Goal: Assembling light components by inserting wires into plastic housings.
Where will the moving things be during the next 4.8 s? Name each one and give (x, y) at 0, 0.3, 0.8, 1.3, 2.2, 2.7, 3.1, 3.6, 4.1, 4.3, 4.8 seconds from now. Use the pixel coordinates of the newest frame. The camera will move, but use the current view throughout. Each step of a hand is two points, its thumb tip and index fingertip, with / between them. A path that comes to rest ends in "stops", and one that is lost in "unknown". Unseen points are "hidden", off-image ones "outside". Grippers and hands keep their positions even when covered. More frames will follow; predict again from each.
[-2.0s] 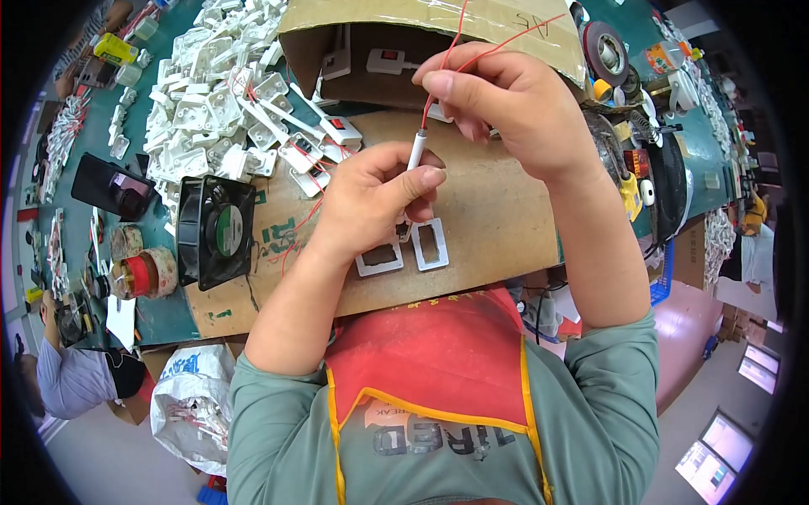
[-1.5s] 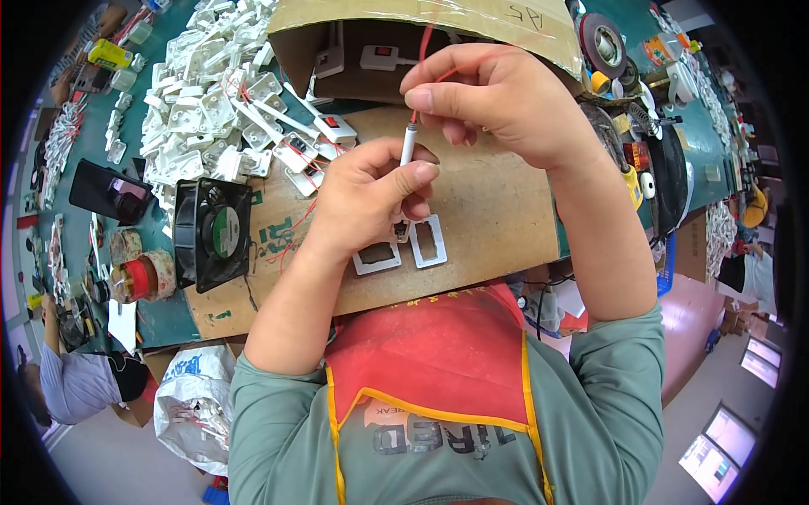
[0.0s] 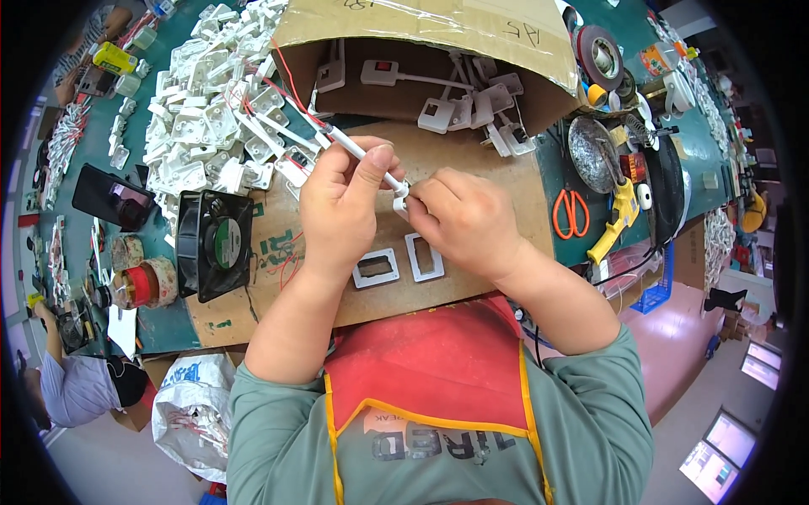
white switch housing with stem: (373, 167) (369, 166) (364, 167) (362, 166) (348, 153) (306, 142) (297, 149) stops
pair of red wires: (301, 104) (275, 101) (268, 109) (265, 109) (262, 96) (244, 112) hidden hidden hidden hidden hidden
left hand: (381, 150)/(384, 146) (360, 137)/(368, 138) (322, 130)/(348, 126) (324, 129)/(347, 126) (467, 303)/(445, 250) (466, 306)/(447, 247) (467, 296)/(447, 239) (465, 284)/(446, 231) (459, 273)/(443, 228) (462, 259)/(446, 219) unknown
right hand: (418, 203)/(433, 206) (426, 212)/(433, 210) (425, 228)/(431, 217) (431, 236)/(435, 229) (400, 185)/(392, 178) (296, 136)/(304, 136) (266, 148)/(279, 153) (305, 128)/(302, 120) (393, 123)/(382, 105) (482, 59)/(475, 51) outside/(488, 4)

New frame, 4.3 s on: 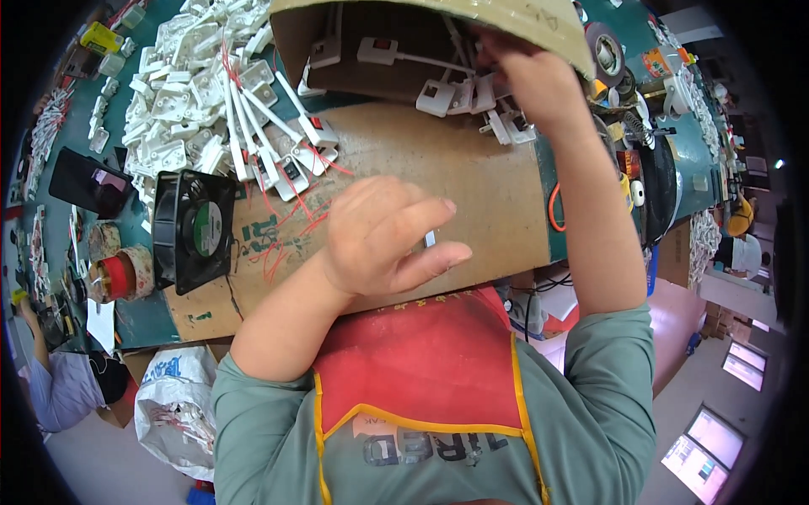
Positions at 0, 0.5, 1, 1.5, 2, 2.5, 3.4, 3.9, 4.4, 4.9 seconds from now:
white switch housing with stem: hidden hidden hidden hidden hidden hidden (439, 120) (440, 107) (420, 86) (417, 91)
square white plastic plate: hidden (501, 134) (501, 134) (501, 134) (491, 113) hidden hidden hidden hidden hidden
right hand: (487, 44)/(479, 36) outside (472, 68)/(473, 49) (489, 86)/(490, 60) (487, 121)/(485, 108) (429, 67)/(417, 38) (447, 145)/(449, 127) (467, 108)/(448, 89) (437, 96)/(420, 75) (447, 102)/(426, 76)

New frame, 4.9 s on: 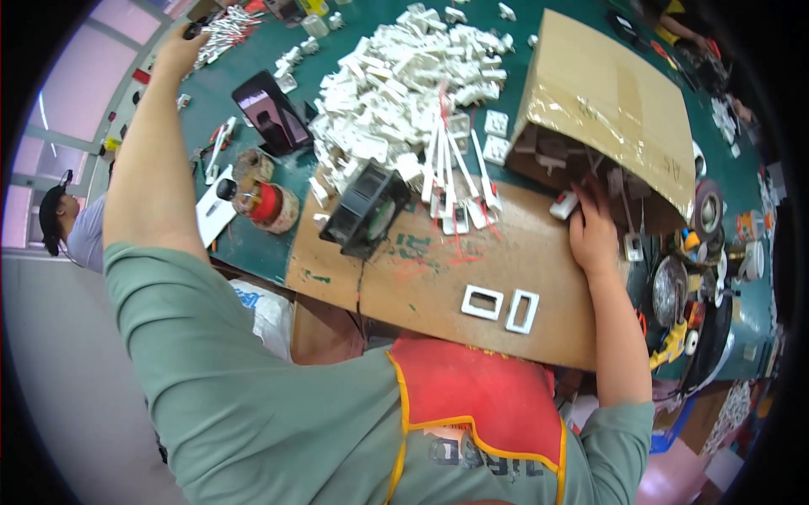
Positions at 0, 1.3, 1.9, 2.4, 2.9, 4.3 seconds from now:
left hand: (205, 34)/(185, 26) (262, 26)/(224, 28) (267, 34)/(237, 30) (272, 47)/(250, 30) (274, 43)/(251, 28) (268, 39)/(250, 26)
right hand: (581, 211)/(575, 184) (583, 222)/(577, 192) stops

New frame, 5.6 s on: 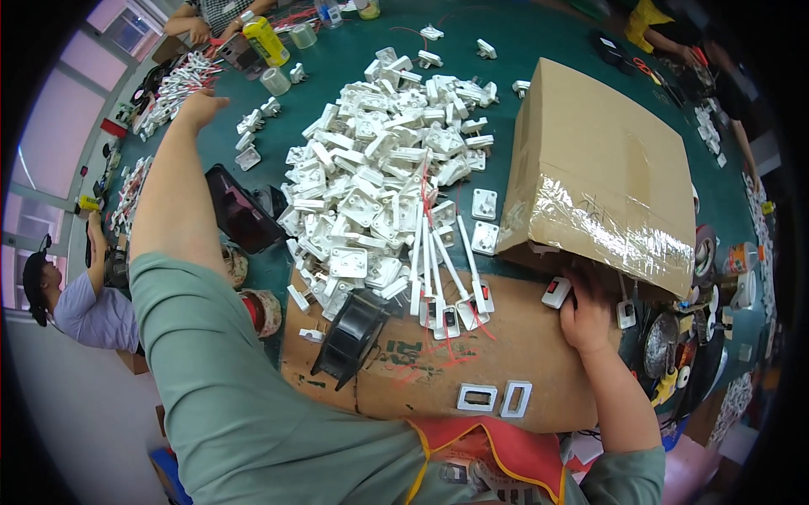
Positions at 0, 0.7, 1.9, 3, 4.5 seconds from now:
left hand: (229, 102)/(214, 93) (230, 95)/(216, 88) (179, 73)/(185, 90) (186, 42)/(214, 50) (713, 207)/(637, 127)

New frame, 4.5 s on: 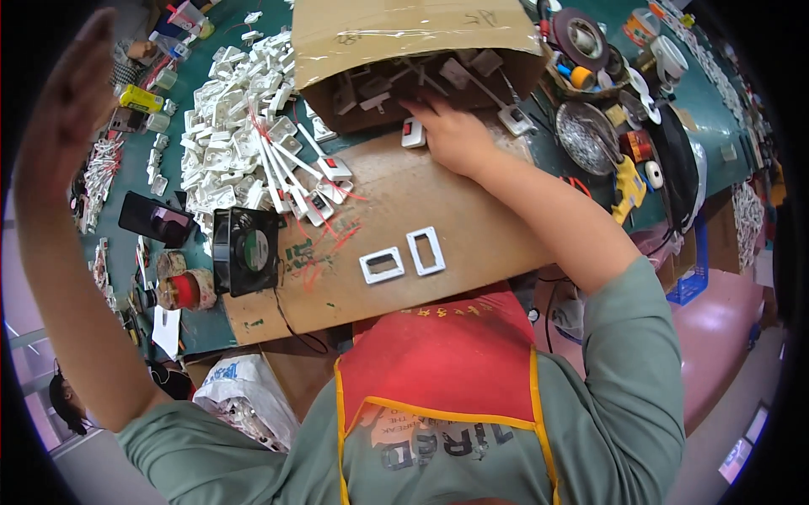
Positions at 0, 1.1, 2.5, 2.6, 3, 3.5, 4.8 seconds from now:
white switch housing with stem: (415, 122) (415, 122) (391, 216) (392, 216) (406, 219) (411, 231) (415, 233)
pair of red wires: hidden hidden hidden (472, 188) (508, 198) (509, 92) (447, 85)
left hand: (116, 40)/(144, 30) (413, 167)/(406, 143) (388, 191)/(395, 188) (391, 188)/(399, 181) (407, 189)/(417, 182) (418, 215)/(429, 196) (426, 222)/(434, 202)
right hand: (433, 130)/(407, 105) (490, 207)/(490, 197) (508, 194)/(508, 186) (511, 191)/(511, 184) (542, 207)/(542, 202) (511, 94)/(496, 91) (447, 84)/(434, 83)

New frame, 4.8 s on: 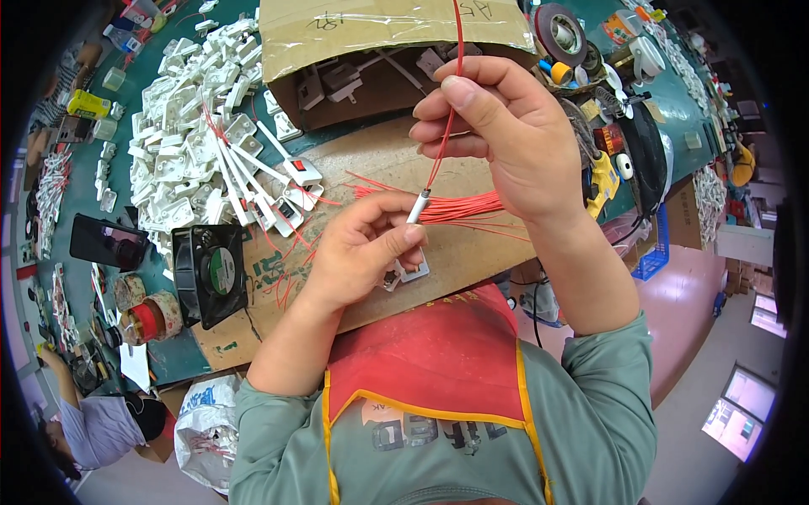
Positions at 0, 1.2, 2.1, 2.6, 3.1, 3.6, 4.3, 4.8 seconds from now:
white switch housing with stem: (403, 242) (411, 248) (429, 258) (420, 261) (413, 262) (397, 249) (344, 215) (283, 199)
pair of red wires: (458, 82) (489, 115) (486, 125) (472, 126) (445, 125) (387, 124) (238, 126) (216, 129)
left hand: (415, 230)/(421, 206) (417, 225)/(429, 208) (428, 234)/(440, 217) (425, 229)/(424, 213) (420, 227)/(421, 211) (402, 210)/(397, 196) (313, 177)/(298, 168) (239, 164)/(236, 160)
right hand: (463, 81)/(439, 78) (474, 129)/(466, 119) (467, 159)/(456, 139) (448, 168)/(433, 172) (435, 155)/(421, 163) (417, 168)/(404, 163) (389, 252)/(389, 252) (397, 264)/(390, 251)

